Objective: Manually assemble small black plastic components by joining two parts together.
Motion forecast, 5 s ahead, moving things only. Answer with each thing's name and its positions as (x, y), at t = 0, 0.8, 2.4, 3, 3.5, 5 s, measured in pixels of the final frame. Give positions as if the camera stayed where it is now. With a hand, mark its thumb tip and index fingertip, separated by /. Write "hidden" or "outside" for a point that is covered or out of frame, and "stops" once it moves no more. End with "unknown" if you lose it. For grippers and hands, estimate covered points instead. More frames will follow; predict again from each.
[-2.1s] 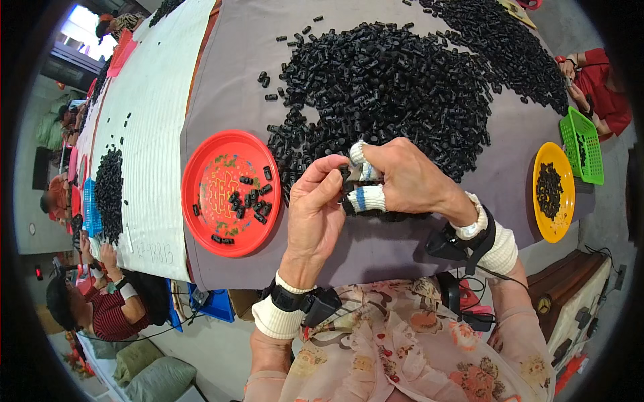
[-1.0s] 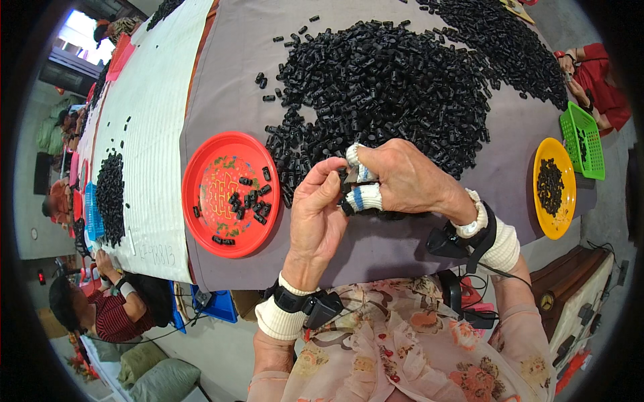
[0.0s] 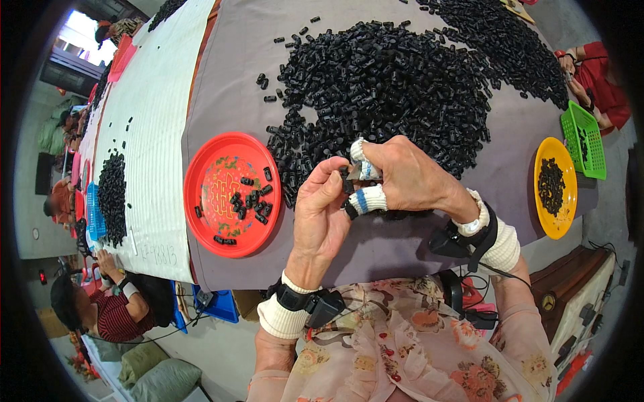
small metal blade with taped handle: (363, 172) (369, 169) (348, 182) (388, 140) (376, 149) (389, 168)
left hand: (328, 174)/(340, 160) (330, 174)/(337, 160) (324, 188)/(326, 173) (302, 176)/(298, 169) (333, 169)/(327, 161) (348, 178)/(346, 163)
right hand: (351, 201)/(368, 172) (354, 202)/(364, 173) (341, 196)/(335, 172) (376, 152)/(383, 142) (373, 163)/(372, 153) (371, 181)/(367, 161)

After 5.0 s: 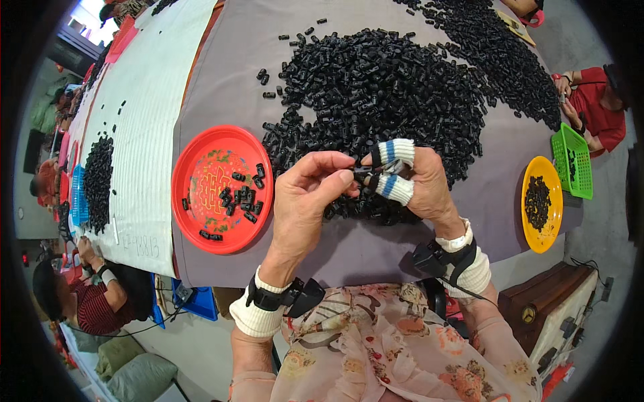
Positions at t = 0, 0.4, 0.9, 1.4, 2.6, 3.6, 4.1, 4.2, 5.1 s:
small metal blade with taped handle: (388, 169) (382, 164) (381, 152) (372, 152) (362, 172) (362, 174) (362, 168) stops
small black plastic component: (361, 175) (349, 159) (338, 160) (339, 160) (346, 166) (346, 172) (350, 181) stops
left hand: (348, 176)/(347, 161) (331, 162)/(337, 144) (320, 155)/(330, 140) (320, 153)/(332, 137) (338, 160)/(343, 146) (336, 166)/(343, 154) stops
right hand: (370, 180)/(368, 160) (357, 177)/(359, 152) (371, 161)/(364, 150) (364, 171)/(360, 159) (347, 199)/(370, 171) (344, 204)/(367, 176) (346, 203)/(366, 173) stops

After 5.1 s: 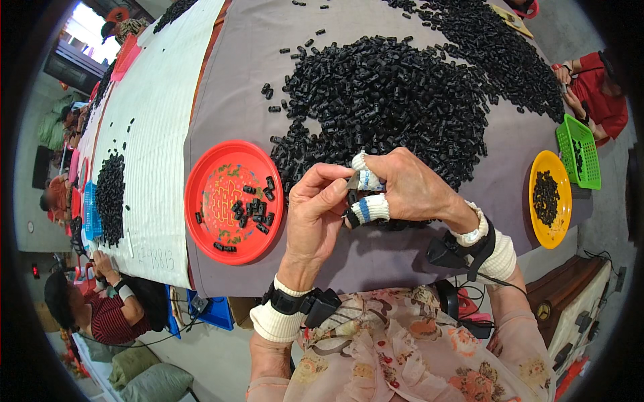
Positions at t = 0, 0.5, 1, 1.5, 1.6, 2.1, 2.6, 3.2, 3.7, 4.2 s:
small metal blade with taped handle: (364, 181) (373, 174) (371, 178) (364, 174) (362, 174) (363, 184) (364, 182) (370, 177) (368, 168) (359, 175)
small black plastic component: (352, 194) (350, 186) (349, 180) (346, 184) (349, 189) (346, 183) (345, 181) (351, 179) (337, 177) (346, 188)
left hand: (340, 179)/(346, 171) (338, 178)/(344, 167) (346, 182)/(341, 160) (334, 180)/(340, 162) (334, 180)/(339, 162) (338, 180)/(343, 162) (333, 177)/(341, 160) (342, 176)/(341, 156) (324, 180)/(329, 159) (332, 184)/(338, 160)
right hand: (353, 213)/(366, 184) (354, 208)/(368, 181) (353, 197)/(352, 166) (350, 203)/(362, 165) (349, 205)/(364, 172) (350, 210)/(371, 182) (356, 206)/(367, 177) (360, 192)/(353, 166) (356, 197)/(360, 159) (349, 203)/(365, 173)

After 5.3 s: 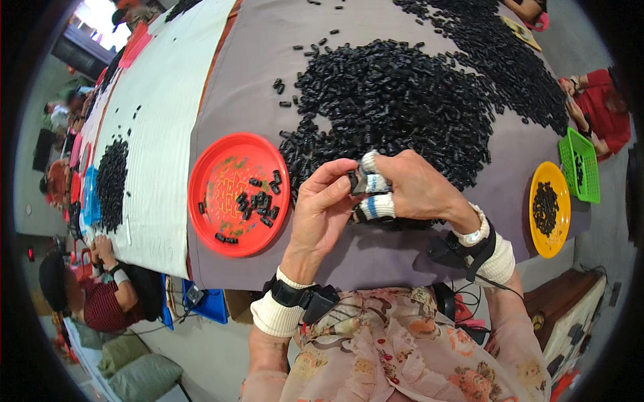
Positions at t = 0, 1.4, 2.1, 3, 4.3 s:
small metal blade with taped handle: (369, 183) (356, 178) (406, 147) (386, 149) (400, 163)
small black plastic component: (353, 181) (342, 192) hidden hidden hidden
small black plastic component: hidden hidden hidden (348, 167) (379, 181)
left hand: (342, 181)/(349, 162) (330, 179)/(338, 168) (288, 184)/(288, 176) (337, 160)/(343, 155) (365, 181)/(369, 172)
right hand: (362, 205)/(377, 180) (349, 202)/(360, 178) (403, 161)/(404, 156) (377, 166)/(373, 149) (389, 181)/(381, 160)

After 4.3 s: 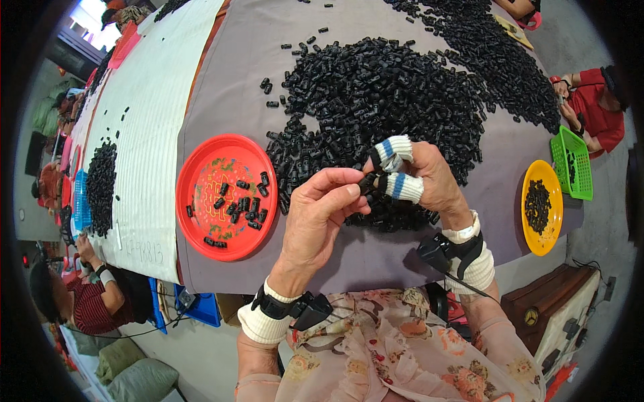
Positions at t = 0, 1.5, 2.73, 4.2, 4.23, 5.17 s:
small metal blade with taped handle: (388, 165) (370, 170) (360, 185) (360, 190) (360, 192) (364, 179)
small black plastic component: (366, 184) (351, 181) (348, 183) (350, 190) (350, 190) (354, 194)
left hand: (352, 184)/(356, 174) (336, 171)/(350, 159) (338, 175)/(350, 162) (341, 181)/(351, 172) (341, 182)/(351, 172) (339, 179)/(350, 167)
right hand: (377, 184)/(369, 162) (358, 204)/(369, 180) (348, 205)/(369, 183) (346, 216)/(371, 189) (347, 217)/(371, 190) (351, 211)/(371, 183)

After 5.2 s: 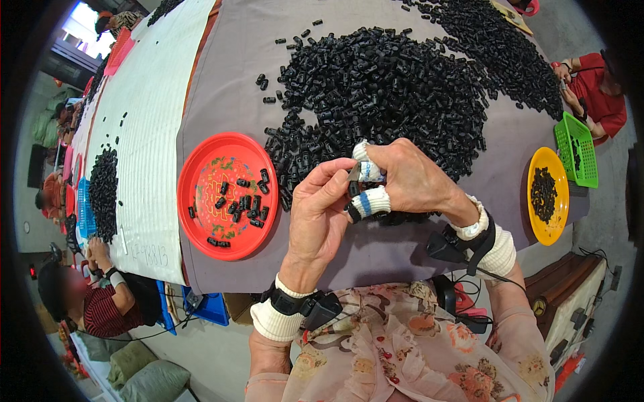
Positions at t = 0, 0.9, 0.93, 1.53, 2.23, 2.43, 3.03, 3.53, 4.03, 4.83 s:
small metal blade with taped handle: (364, 172) (365, 174) (365, 173) (362, 170) (367, 184) (367, 176) (389, 161) (369, 170) (343, 171) (346, 176)
small black plastic component: (354, 188) (352, 186) (352, 185) (351, 186) (352, 177) (324, 170) hidden hidden hidden hidden
small black plastic component: hidden hidden hidden hidden hidden hidden hidden (272, 195) (317, 189) hidden
left hand: (338, 173)/(349, 160) (339, 185)/(344, 164) (341, 186)/(344, 164) (335, 172)/(347, 158) (338, 171)/(349, 158) (308, 166)/(318, 154) (243, 190)/(244, 177) (262, 192)/(266, 176) (300, 185)/(315, 164) unknown
right hand: (351, 206)/(371, 175) (351, 207)/(367, 180) (352, 206)/(368, 179) (351, 203)/(368, 177) (354, 202)/(375, 181) (356, 198)/(371, 178) (373, 185)/(382, 172) (354, 196)/(367, 180) (340, 188)/(350, 174) (336, 214)/(352, 184)

